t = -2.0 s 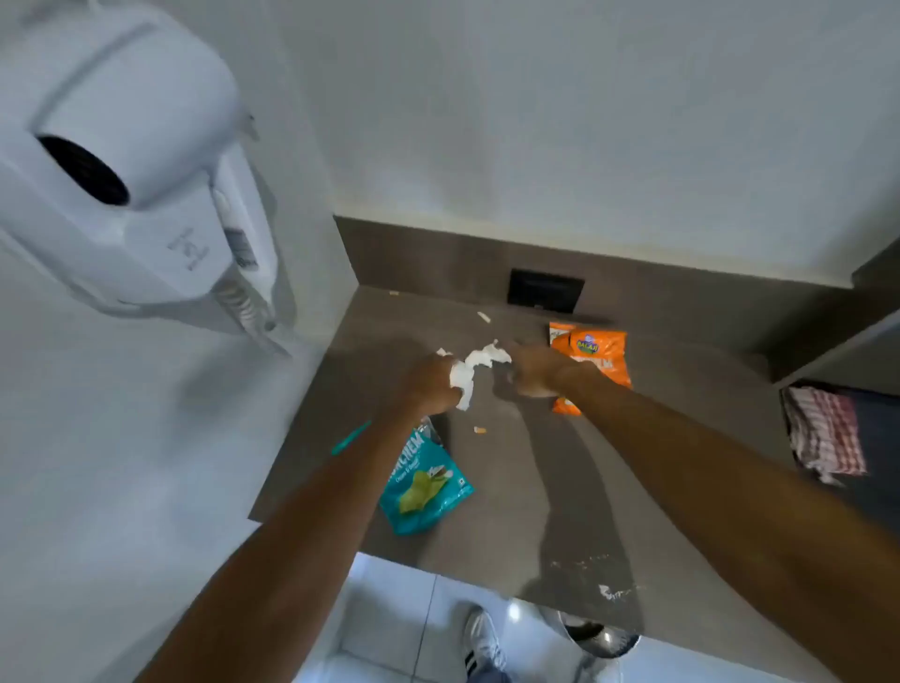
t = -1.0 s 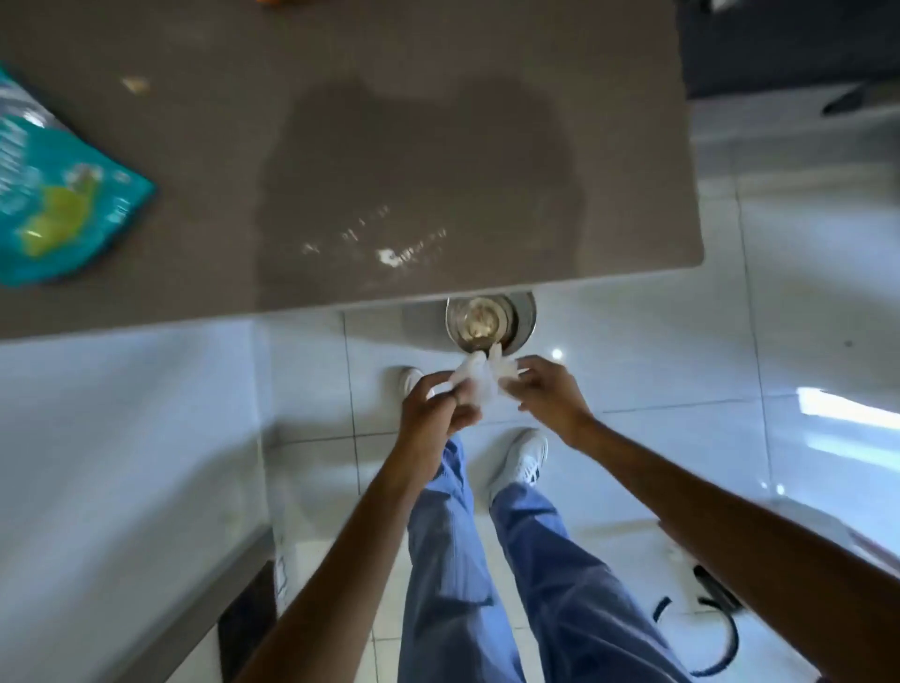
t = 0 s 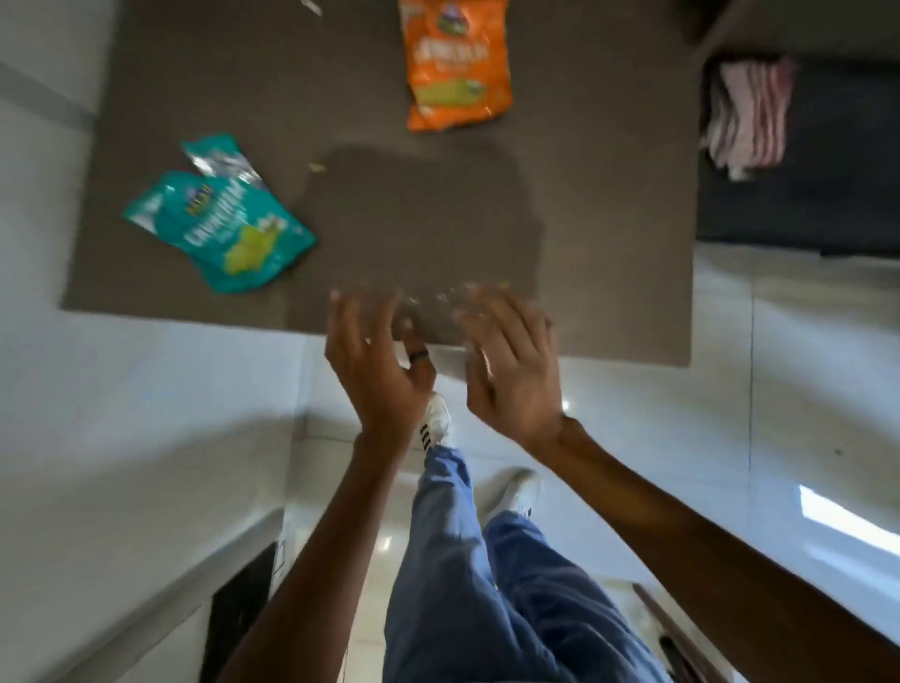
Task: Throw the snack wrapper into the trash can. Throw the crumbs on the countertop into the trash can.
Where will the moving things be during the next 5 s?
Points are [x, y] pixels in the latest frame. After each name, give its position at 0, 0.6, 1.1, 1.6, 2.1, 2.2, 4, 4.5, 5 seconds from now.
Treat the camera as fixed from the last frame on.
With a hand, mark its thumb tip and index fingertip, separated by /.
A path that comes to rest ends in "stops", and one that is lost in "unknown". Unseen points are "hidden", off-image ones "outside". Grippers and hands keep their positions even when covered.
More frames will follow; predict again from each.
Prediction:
teal snack wrapper: [225, 220] [199, 197] [350, 346] [514, 447] [525, 351] [522, 354] hidden hidden hidden
orange snack wrapper: [457, 59] [452, 60] [395, 280] [543, 404] [534, 359] [528, 364] hidden hidden hidden
left hand: [404, 337]/[388, 292] [243, 203]/[230, 194] [350, 322]/[337, 302] [510, 434]/[527, 421] [519, 365]/[517, 368] [518, 359]/[513, 362] [189, 14]/[198, 12] unknown
right hand: [480, 343]/[462, 311] [455, 121]/[450, 89] [452, 351]/[438, 323] [526, 457]/[533, 421] [519, 362]/[520, 365] [519, 361]/[521, 365] [296, 13]/[295, 9] [336, 66]/[326, 57] [429, 113]/[418, 93]

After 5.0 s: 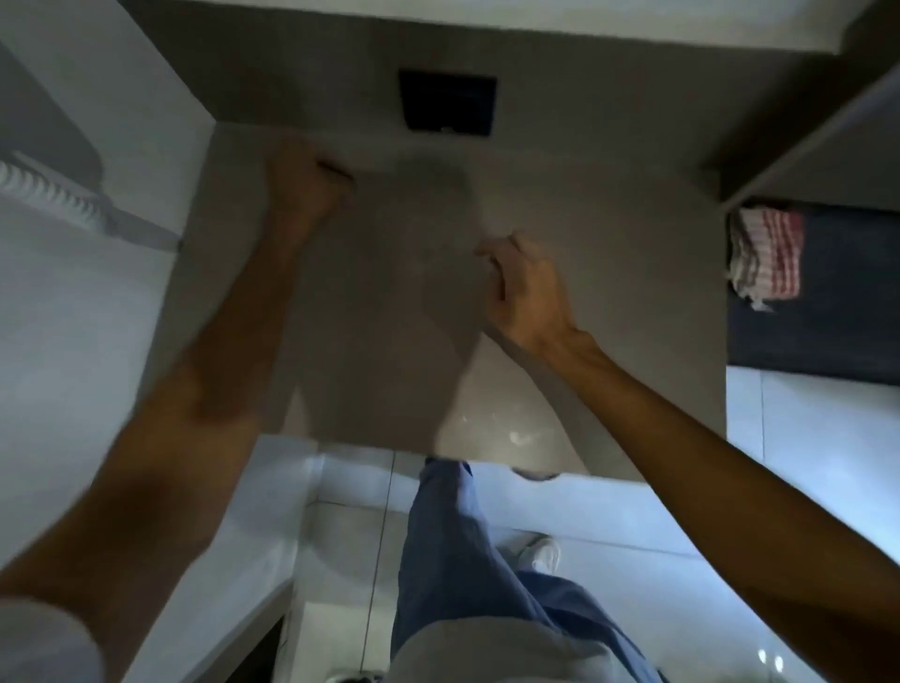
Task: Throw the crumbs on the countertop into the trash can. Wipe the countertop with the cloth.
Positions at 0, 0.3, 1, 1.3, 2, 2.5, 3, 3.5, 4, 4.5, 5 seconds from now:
red and white checked cloth: [766, 255] [766, 255] hidden hidden [800, 180] [680, 363] [680, 398] [680, 398] [680, 398] [629, 398] [471, 419]
perforated metal trash can: [534, 473] [534, 473] [534, 473] [534, 473] [534, 473] [534, 473] [534, 473] [532, 458] [492, 516] [484, 500] [466, 515]
left hand: [342, 193]/[347, 195] [513, 526]/[538, 518] [528, 454]/[524, 458] [598, 535]/[599, 514] [693, 267]/[670, 211] [623, 389]/[599, 333] [552, 539]/[533, 497] [522, 475]/[493, 464] [490, 568]/[471, 540] [481, 535]/[452, 507] [454, 547]/[434, 506]
right hand: [497, 274]/[487, 252] [572, 492]/[558, 481] [582, 477]/[573, 479] [646, 538]/[626, 519] [778, 237]/[800, 198] [654, 415]/[686, 376] [577, 530]/[584, 493] [551, 488]/[556, 476] [614, 528]/[596, 510] [590, 399]/[623, 359] [458, 474]/[432, 414]

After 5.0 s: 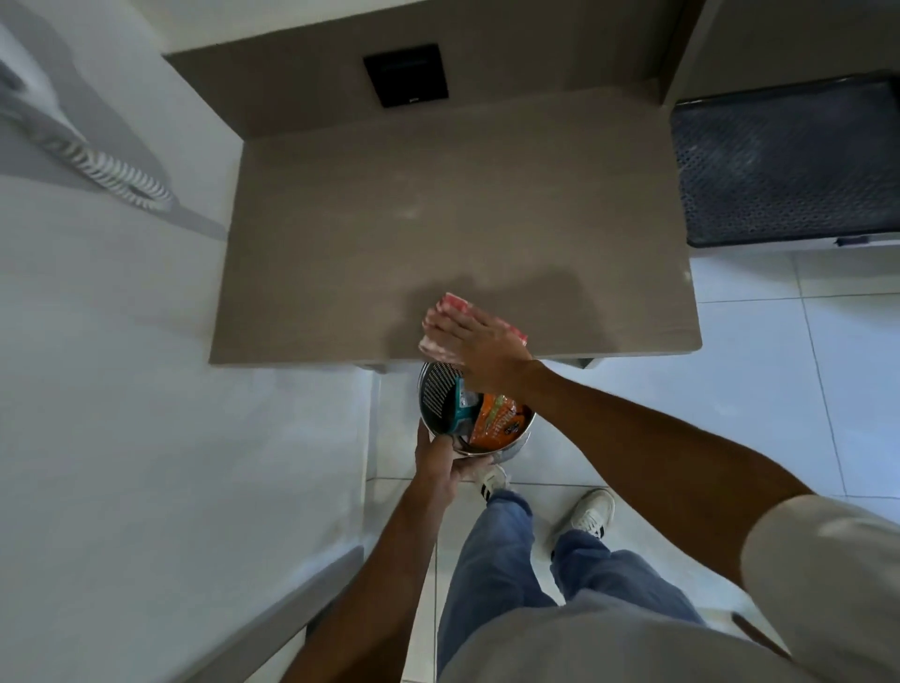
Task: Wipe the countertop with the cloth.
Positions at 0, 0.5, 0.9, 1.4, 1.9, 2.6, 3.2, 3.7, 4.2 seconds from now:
red and white checked cloth: [467, 328] [520, 355] [626, 283] [644, 281] [591, 298] [411, 352] [616, 295] stops
perforated metal trash can: [475, 411] [512, 426] [549, 422] [539, 418] [512, 410] [421, 396] [511, 405] [558, 404] [566, 379]
left hand: [466, 433]/[448, 409] [501, 462]/[481, 431] [538, 461]/[518, 429] [516, 448]/[498, 420] [489, 432]/[473, 405] [417, 411]/[403, 393] [503, 423]/[487, 412] [549, 427]/[526, 421] [557, 421]/[542, 409]
right hand: [459, 371]/[428, 319] [538, 353]/[527, 348] [613, 293]/[633, 259] [614, 297]/[641, 261] [564, 321]/[577, 286] [410, 373]/[376, 345] [644, 279]/[649, 263] [581, 424]/[587, 429] [585, 410]/[588, 399]

